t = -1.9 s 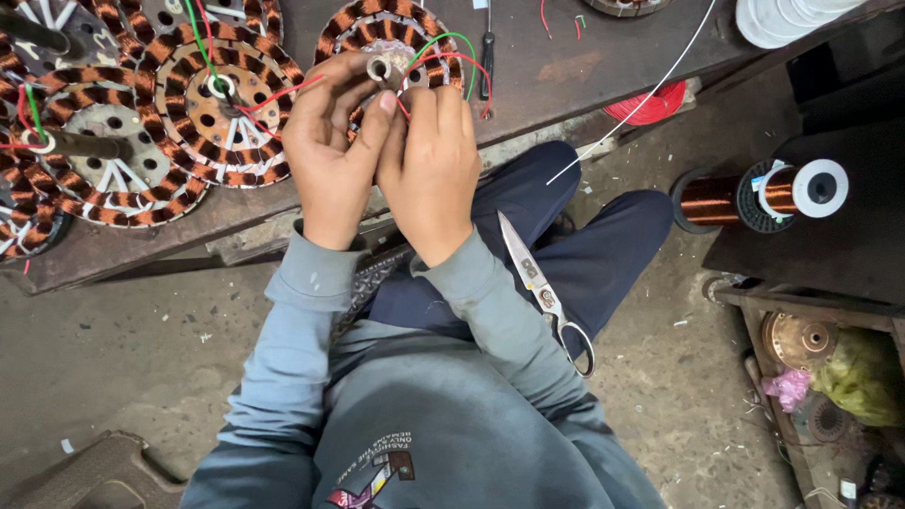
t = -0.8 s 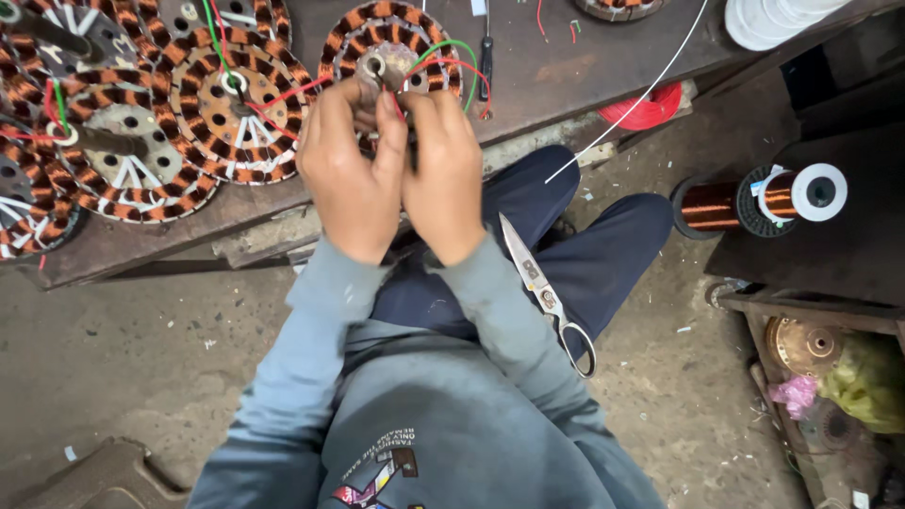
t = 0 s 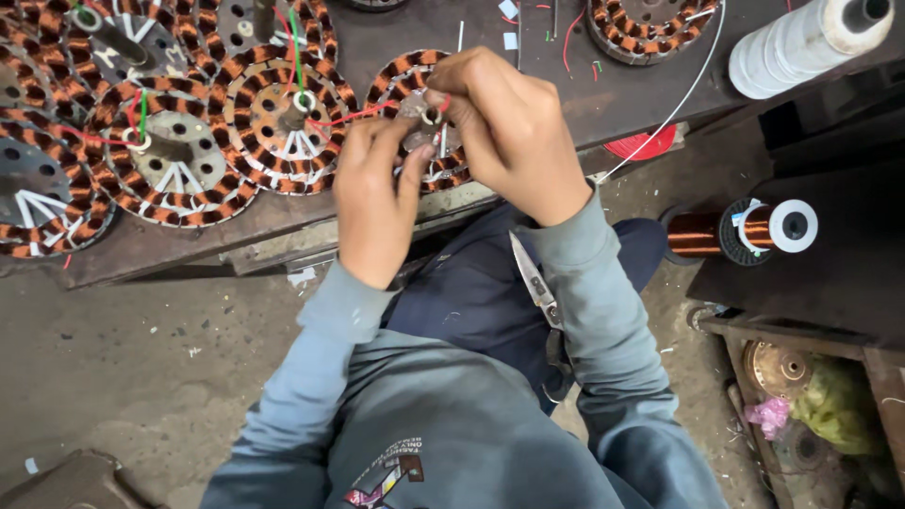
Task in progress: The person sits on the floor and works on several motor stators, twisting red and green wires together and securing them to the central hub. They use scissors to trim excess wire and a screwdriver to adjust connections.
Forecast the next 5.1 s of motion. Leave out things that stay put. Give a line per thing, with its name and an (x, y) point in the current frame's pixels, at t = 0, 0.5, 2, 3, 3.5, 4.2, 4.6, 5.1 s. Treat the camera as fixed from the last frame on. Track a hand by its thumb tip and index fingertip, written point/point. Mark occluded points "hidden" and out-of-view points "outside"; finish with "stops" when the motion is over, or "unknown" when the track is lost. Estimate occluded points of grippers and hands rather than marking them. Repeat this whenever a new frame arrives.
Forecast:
copper-wound stator with red and green leads: (424, 116) (421, 120) (430, 117) (437, 113) (433, 108) (433, 107) (436, 106) (441, 109)
left hand: (425, 147)/(411, 123) (420, 142)/(408, 133) (435, 161)/(423, 127) (435, 195)/(427, 179) (430, 193)/(421, 179) (424, 187)/(412, 175) (430, 195)/(418, 184) (427, 190)/(417, 181)
right hand: (452, 96)/(449, 84) (446, 77)/(453, 74) (480, 166)/(488, 150) (461, 166)/(467, 160) (450, 164)/(462, 149) (459, 193)/(455, 149) (446, 172)/(453, 152) (449, 164)/(457, 146)

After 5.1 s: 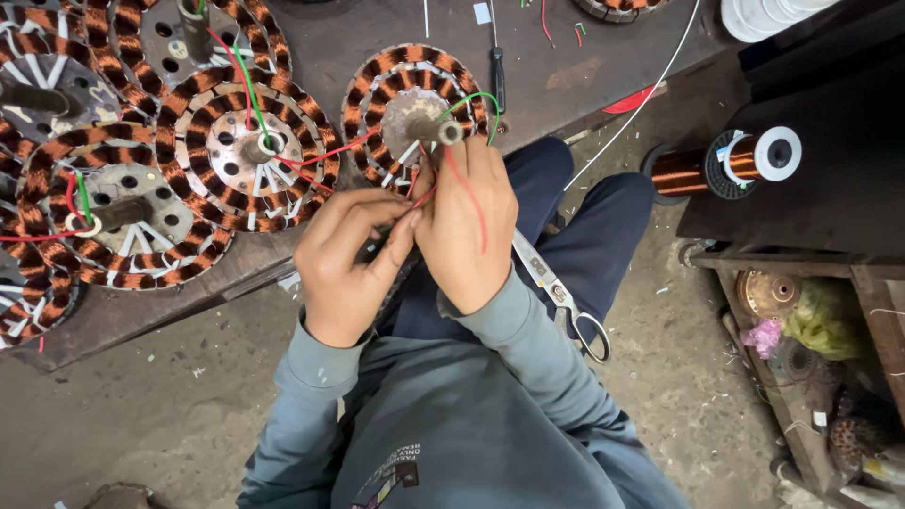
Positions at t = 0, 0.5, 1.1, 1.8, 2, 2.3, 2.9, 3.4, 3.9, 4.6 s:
left hand: (414, 216)/(401, 208) (422, 223)/(409, 212) (404, 135)/(424, 92) (410, 147)/(416, 115) (410, 145)/(413, 116) (418, 146)/(419, 115) (416, 146)/(419, 112) (412, 147)/(418, 115) (425, 156)/(401, 140) (415, 206)/(399, 188)
right hand: (432, 174)/(439, 154) (417, 168)/(433, 162) (442, 158)/(449, 149) (450, 168)/(456, 144) (448, 170)/(456, 155) (448, 169)/(453, 156) (457, 169)/(470, 156) (444, 180)/(452, 164) (486, 182)/(501, 175) (444, 229)/(448, 205)

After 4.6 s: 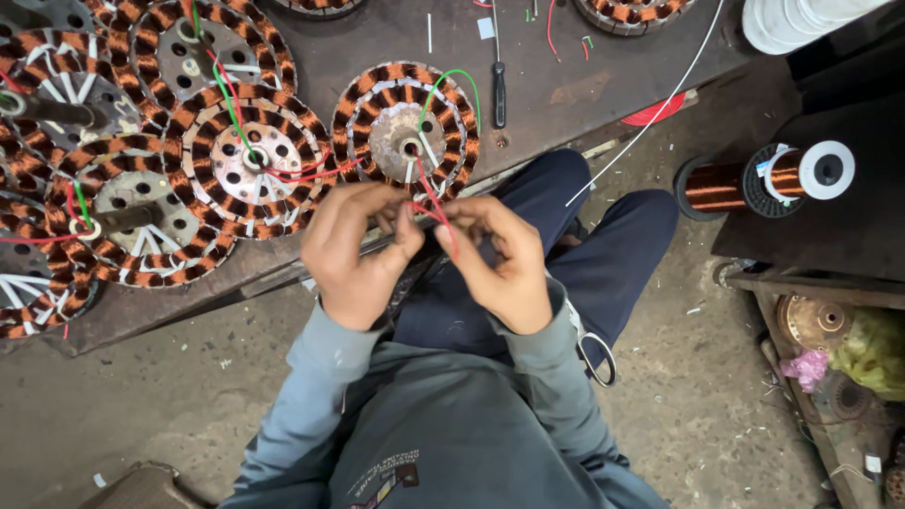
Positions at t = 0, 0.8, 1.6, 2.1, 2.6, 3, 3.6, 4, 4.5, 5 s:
left hand: (409, 210)/(393, 193) (416, 180)/(413, 174) (401, 171)/(396, 155) (398, 157)/(397, 122) (400, 154)/(400, 125) stops
right hand: (440, 233)/(445, 211) (445, 197)/(451, 191) (437, 190)/(446, 189) (454, 180)/(469, 177) (440, 176)/(452, 170) (441, 171)/(445, 150) (443, 162)/(448, 157) (436, 168)/(445, 151) (441, 176)/(441, 159) (430, 170)/(431, 150)

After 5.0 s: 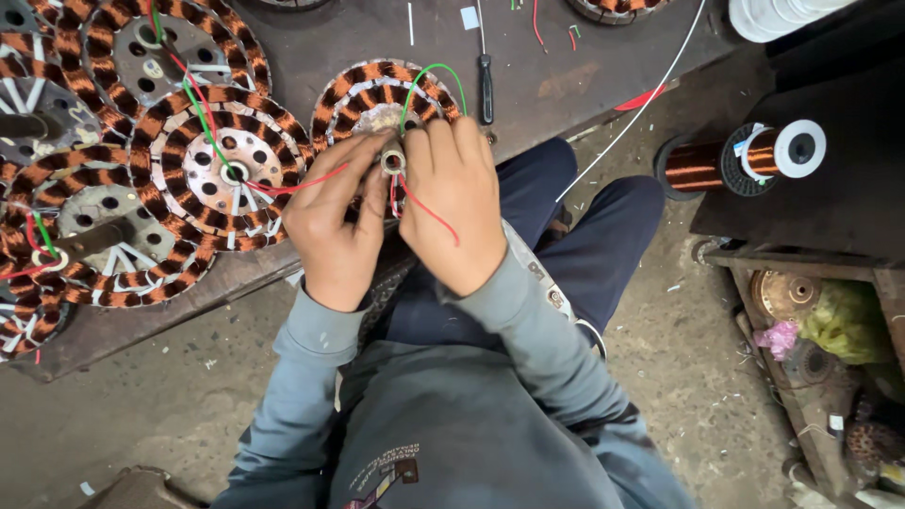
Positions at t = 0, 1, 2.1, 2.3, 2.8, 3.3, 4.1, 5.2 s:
copper-wound stator with red and green leads: (389, 136) (373, 124) stops
short loose piece of red wire: (536, 23) outside (455, 260) (457, 253) (455, 290) (523, 152) (497, 132) (551, 109)
left hand: (380, 166)/(378, 135) (385, 184)/(354, 159) (499, 268)/(509, 237) (479, 261)/(489, 232) (437, 290)/(430, 266) (329, 241)/(323, 201) (334, 133)/(329, 122) (371, 163)/(355, 120)
right hand: (414, 174)/(414, 154) (533, 52)/(541, 42) (529, 305)/(524, 289) (525, 308)/(522, 290) (463, 296)/(474, 262) (513, 162)/(534, 167) (466, 141)/(468, 138) (435, 148)/(410, 144)

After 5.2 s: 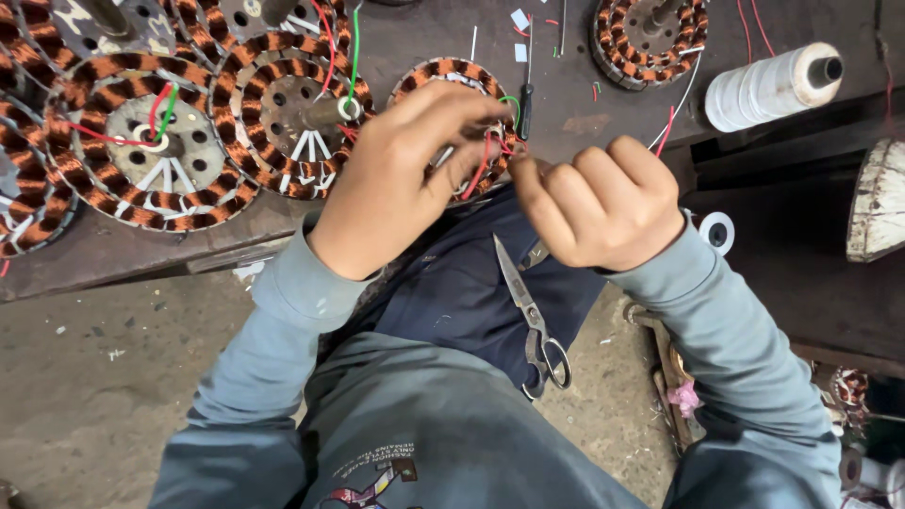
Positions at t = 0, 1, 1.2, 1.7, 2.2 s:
short loose piece of red wire: (622, 158) (527, 152) (512, 155) (508, 146) (496, 85)
left hand: (487, 151)/(493, 112) (472, 125)/(469, 109) (472, 125)/(471, 108) (465, 136)/(471, 103) (463, 116)/(456, 73)
right hand: (538, 157)/(528, 146) (530, 156)/(545, 152) (523, 161)/(532, 154) (508, 162)/(515, 135) (515, 108)/(523, 89)

